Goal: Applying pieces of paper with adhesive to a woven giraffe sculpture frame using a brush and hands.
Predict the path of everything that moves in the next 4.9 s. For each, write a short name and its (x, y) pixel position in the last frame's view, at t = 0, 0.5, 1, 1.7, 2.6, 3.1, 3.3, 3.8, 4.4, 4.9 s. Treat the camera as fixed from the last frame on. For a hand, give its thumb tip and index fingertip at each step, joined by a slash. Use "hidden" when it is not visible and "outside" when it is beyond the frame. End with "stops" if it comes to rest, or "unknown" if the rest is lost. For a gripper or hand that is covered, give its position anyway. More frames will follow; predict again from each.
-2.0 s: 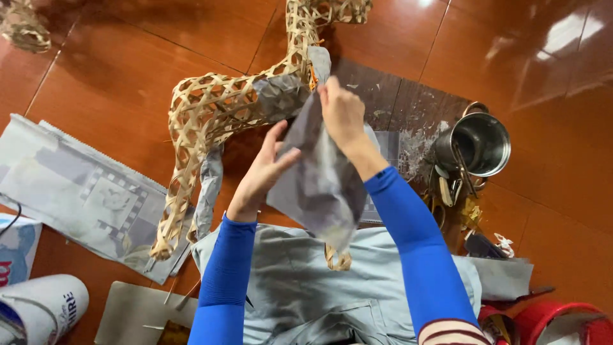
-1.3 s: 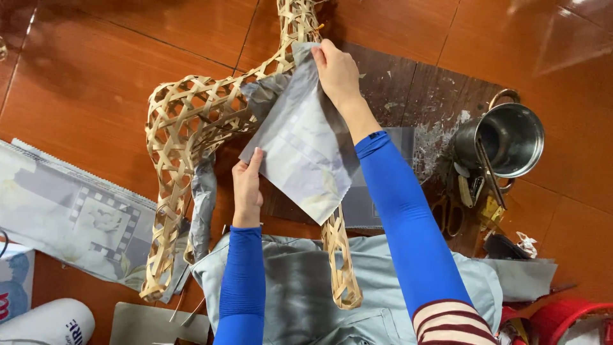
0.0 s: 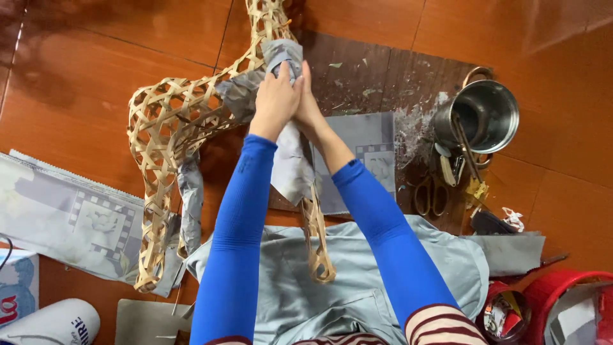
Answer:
woven bamboo giraffe frame: (206, 105) (206, 105) (206, 105) (206, 105) (206, 105) (206, 105) (206, 105) (198, 114) (254, 65) (309, 8)
grey printed paper sheet: (290, 153) (297, 127) (307, 122) (285, 110) (286, 97) (282, 110) (452, 46) stops
left hand: (301, 82)/(283, 61) (297, 88)/(278, 54) (297, 86)/(279, 54) (290, 151)/(308, 150) (299, 109)/(298, 108) (290, 130)/(269, 109) (185, 197)/(166, 184) (127, 255)/(117, 246) (229, 140)/(237, 131) (321, 179)/(319, 168)
right hand: (281, 94)/(302, 62) (321, 163)/(308, 169) (327, 134)/(289, 120) (275, 133)/(277, 100) (303, 136)/(302, 125) (270, 90)/(276, 64) (318, 171)/(311, 155) (328, 209)/(316, 187) (438, 142)/(441, 111) (359, 182)/(356, 172)

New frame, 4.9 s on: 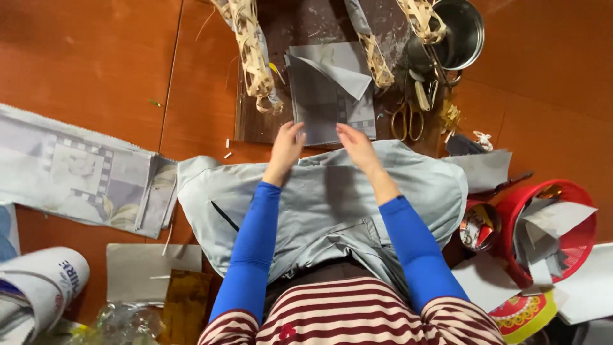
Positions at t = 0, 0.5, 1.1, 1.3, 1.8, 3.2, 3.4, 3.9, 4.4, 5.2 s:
grey printed paper sheet: (331, 94) (327, 94) (313, 97) (313, 97) (313, 97) (306, 94) (307, 93) (305, 93) stops
wooden glue brush: (436, 65) (436, 65) (466, 60) (445, 76) (372, 135) (353, 174) (366, 151) (340, 105) (361, 132) (283, 97)
left hand: (300, 134)/(298, 123) (307, 142)/(296, 132) (291, 136)/(285, 132) (290, 134)/(285, 132) (287, 133)/(286, 127) (283, 127)/(289, 127) (284, 126)/(290, 124) (281, 128)/(288, 126) (284, 133)/(290, 129) (277, 139)/(284, 137)
right hand: (340, 134)/(337, 124) (342, 84)/(344, 76) (447, 79)/(445, 80) (430, 86)/(429, 87) (370, 154)/(364, 145) (352, 194)/(345, 174) (359, 174)/(362, 154) (338, 129)/(339, 118) (362, 152)/(361, 140) (302, 125)/(296, 103)

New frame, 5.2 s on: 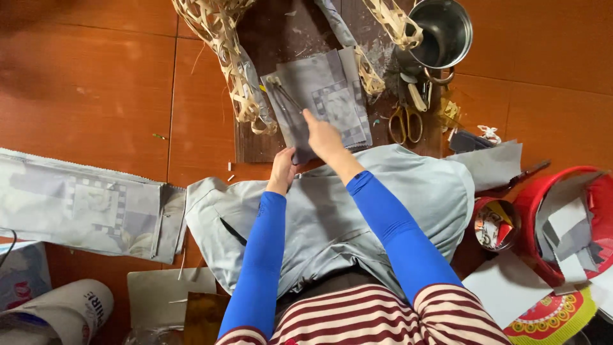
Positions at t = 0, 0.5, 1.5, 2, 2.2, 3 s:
grey printed paper sheet: (314, 103) (317, 102) (318, 103) (319, 108) (322, 115) (315, 81)
wooden glue brush: (292, 101) (323, 147) (376, 115) (425, 65) stops
left hand: (294, 145)/(300, 143) (296, 143)/(301, 140) (294, 136)/(300, 134) (298, 138)/(306, 139) (299, 139)/(309, 142) (256, 147)/(266, 144)
right hand: (315, 129)/(307, 109) (352, 158)/(354, 160) (381, 141)/(381, 134) (384, 112)/(378, 104) (323, 158)/(318, 138) (348, 107)/(343, 98)

